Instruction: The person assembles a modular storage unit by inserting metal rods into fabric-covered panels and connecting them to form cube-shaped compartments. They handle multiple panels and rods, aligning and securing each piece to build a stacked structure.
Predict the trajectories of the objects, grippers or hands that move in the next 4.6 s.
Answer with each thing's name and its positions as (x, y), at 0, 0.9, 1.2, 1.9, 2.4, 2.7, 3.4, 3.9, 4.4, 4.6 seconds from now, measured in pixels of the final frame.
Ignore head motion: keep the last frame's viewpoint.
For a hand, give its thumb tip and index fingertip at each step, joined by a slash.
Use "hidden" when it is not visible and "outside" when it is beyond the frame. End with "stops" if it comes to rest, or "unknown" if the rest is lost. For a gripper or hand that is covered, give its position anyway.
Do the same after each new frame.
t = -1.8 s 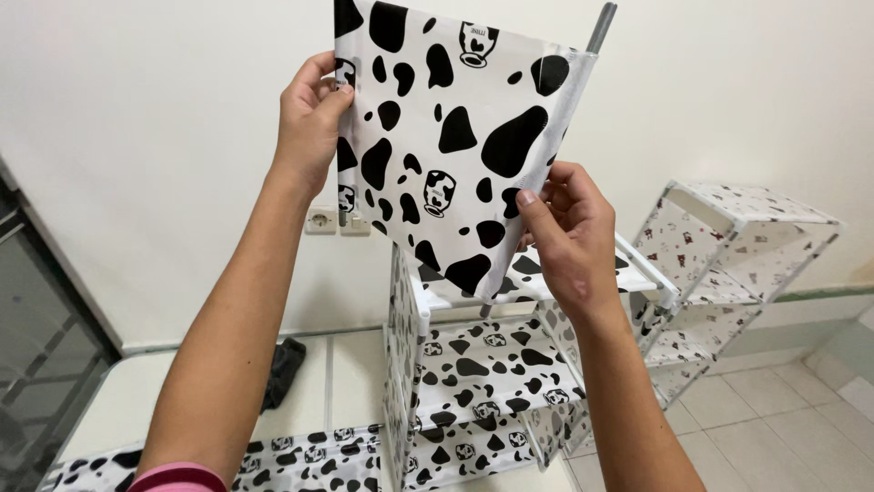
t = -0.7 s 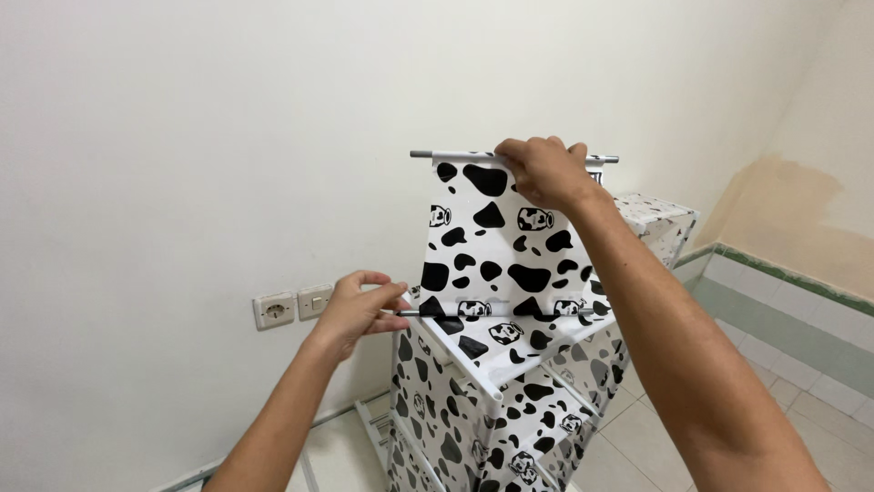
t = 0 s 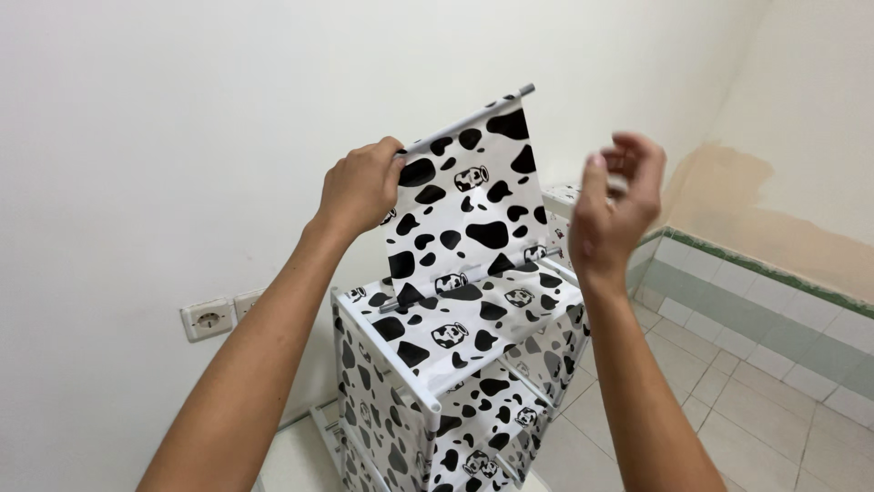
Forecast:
cow-print fabric panel with two rods: (462, 205) (430, 214) (404, 238) (402, 243) (403, 245) (401, 247) (402, 249) (407, 250) (402, 257) (404, 257)
left hand: (401, 160)/(398, 160) (333, 203)/(349, 189) (321, 215)/(340, 201) (321, 218)/(341, 209) (322, 221)/(341, 212) (318, 218)/(338, 213) (316, 219)/(335, 215) (318, 223)/(338, 219) (323, 210)/(340, 216) (319, 197)/(341, 200)
right hand: (581, 167)/(591, 153) (514, 247)/(504, 228) (477, 284)/(469, 260) (465, 293)/(460, 269) (460, 294)/(459, 264) (464, 295)/(467, 256) (464, 298)/(538, 173) (470, 306)/(545, 171) (482, 233)/(548, 125) (494, 185)/(536, 102)

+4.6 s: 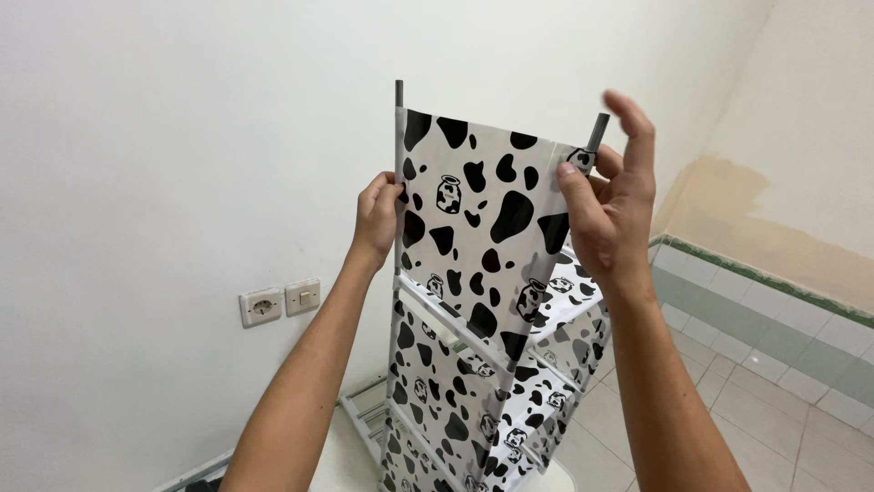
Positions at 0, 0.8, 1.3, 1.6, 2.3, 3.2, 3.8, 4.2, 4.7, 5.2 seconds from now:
left hand: (396, 185)/(412, 189) (406, 73)/(402, 128) (406, 76)/(395, 128) (408, 77)/(398, 128) (410, 72)/(413, 112) (419, 88)/(441, 99) (417, 92)/(429, 114) (416, 90)/(435, 102) (422, 96)/(433, 109) (418, 96)/(428, 109)
right hand: (572, 165)/(606, 104) (584, 108)/(575, 118) (583, 114)/(576, 123) (583, 118)/(574, 130) (578, 119)/(550, 117) (582, 123)/(550, 115) (567, 125)/(550, 124) (570, 122)/(541, 114) (586, 134)/(554, 124) (585, 135)/(562, 136)

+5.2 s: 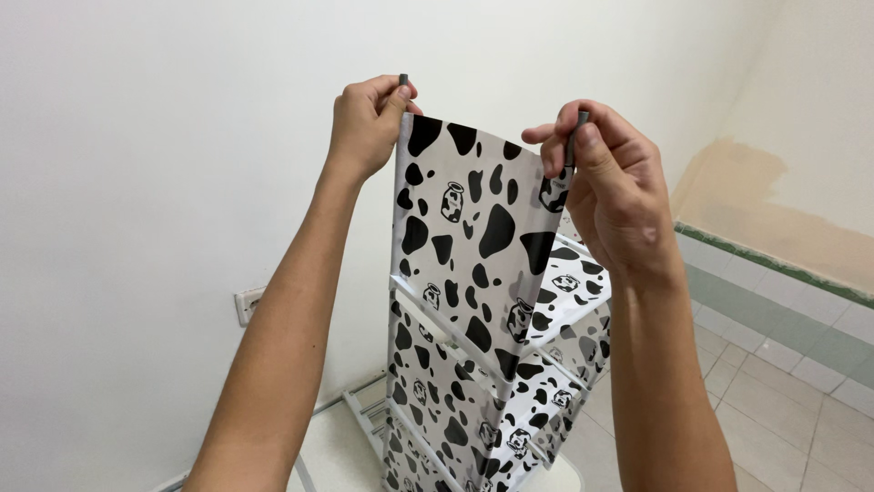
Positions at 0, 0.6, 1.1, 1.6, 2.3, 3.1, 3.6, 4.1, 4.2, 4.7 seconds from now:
cow-print fabric panel with two rods: (475, 239) (467, 241) (466, 235) (466, 240) (469, 231) (473, 227) (472, 227) (479, 215) (439, 356) (439, 356)
left hand: (404, 87)/(416, 102) (476, 135)/(468, 81) (406, 108)/(393, 56) (403, 130)/(410, 74) (402, 108)/(411, 74) (402, 77)/(418, 87) (405, 80)/(419, 94) (402, 75)/(414, 90) (385, 85)/(394, 90) outside
right hand: (582, 131)/(557, 132) (545, 159)/(565, 92) (540, 159)/(563, 106) (548, 175)/(570, 105) (554, 151)/(569, 103) (575, 104)/(545, 130) (584, 112)/(554, 141) (598, 101)/(560, 120) (626, 112)/(605, 82) outside

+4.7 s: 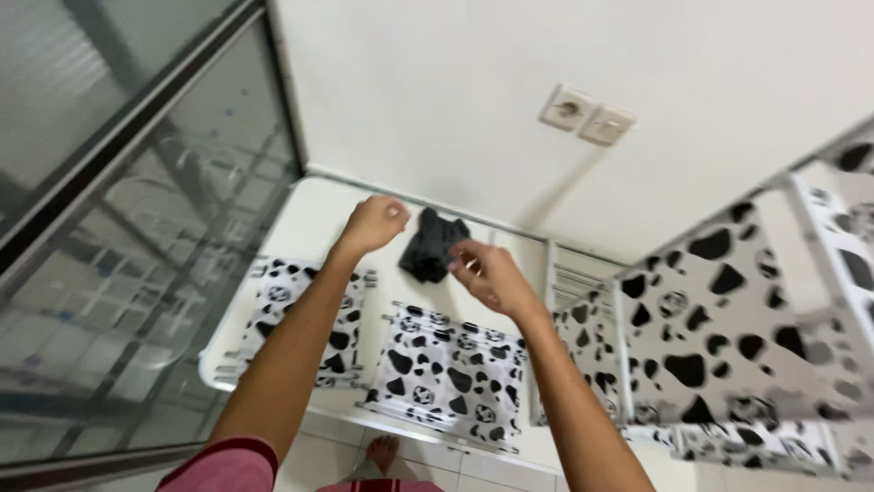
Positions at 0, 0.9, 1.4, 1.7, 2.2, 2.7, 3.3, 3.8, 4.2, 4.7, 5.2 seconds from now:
cow-print fabric panel with two rods: (303, 323) (306, 289) (319, 292) (324, 295) (329, 270) (495, 342) outside outside outside outside outside
left hand: (409, 216)/(405, 214) (321, 355)/(326, 339) (334, 352)/(337, 346) (337, 355)/(341, 349) (336, 299)/(345, 288) (431, 253)/(435, 236) outside/(836, 454) outside outside outside outside
right hand: (450, 267)/(451, 256) (358, 350)/(352, 341) (369, 353)/(358, 341) (374, 360)/(367, 347) (375, 298)/(375, 291) (519, 251)/(504, 238) outside outside outside outside outside

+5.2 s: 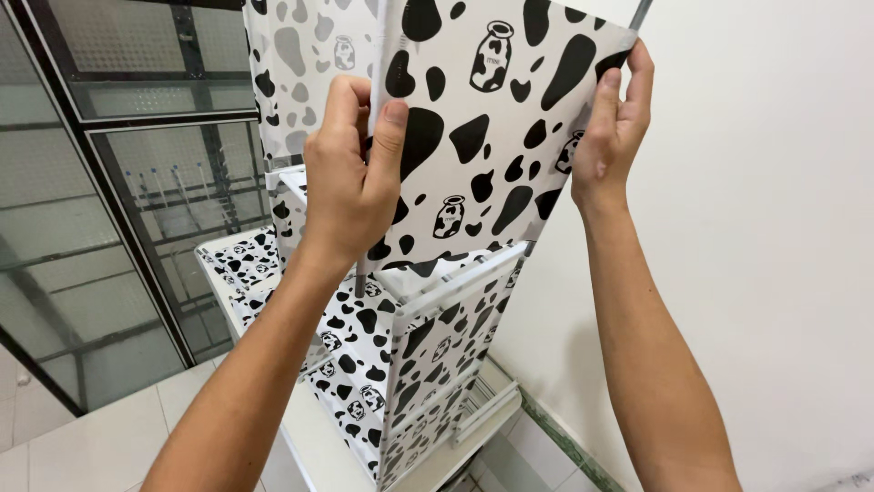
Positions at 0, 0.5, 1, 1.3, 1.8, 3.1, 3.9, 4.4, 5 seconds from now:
cow-print fabric panel with two rods: (485, 137) (509, 140) (523, 130) (530, 127) (536, 123) stops
left hand: (397, 100)/(389, 111) (436, 115)/(424, 126) (450, 115)/(432, 134) (453, 110)/(433, 136) (456, 106)/(433, 132) (473, 86)/(447, 109) (453, 98)/(434, 116) (451, 96)/(435, 111) (453, 96)/(437, 109)
right hand: (613, 69)/(623, 27) (628, 67)/(618, 32) (632, 62)/(621, 25) (636, 62)/(630, 25) (646, 63)/(642, 25) (643, 64)/(640, 27) (641, 51)/(637, 8) (637, 52)/(635, 10) (638, 49)/(639, 5)

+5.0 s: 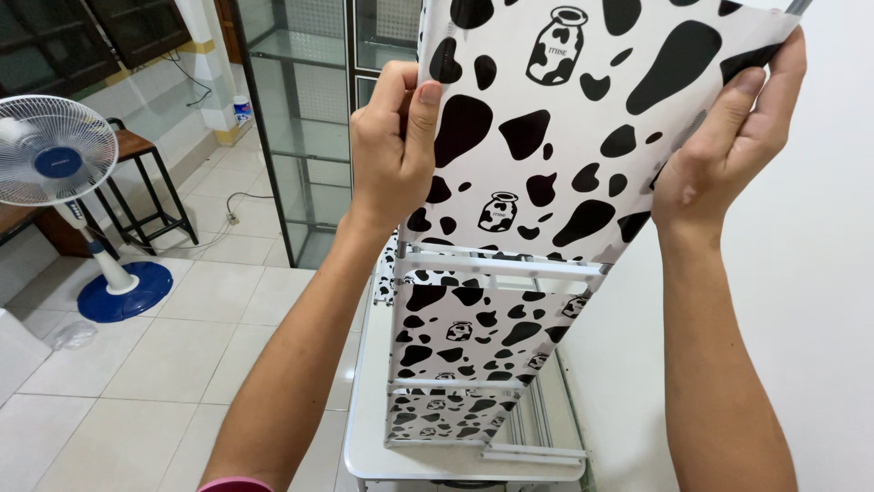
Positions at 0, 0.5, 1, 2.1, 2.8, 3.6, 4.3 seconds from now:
cow-print fabric panel with two rods: (557, 134) (565, 113) (555, 142) (557, 129) (569, 126) (569, 138) (580, 137)
left hand: (433, 81)/(438, 96) (426, 72)/(435, 89) outside outside outside outside outside/(455, 50)
right hand: (751, 78)/(772, 19) (768, 61)/outside (799, 20)/outside outside/(804, 23) outside outside/(779, 46) outside/(773, 39)

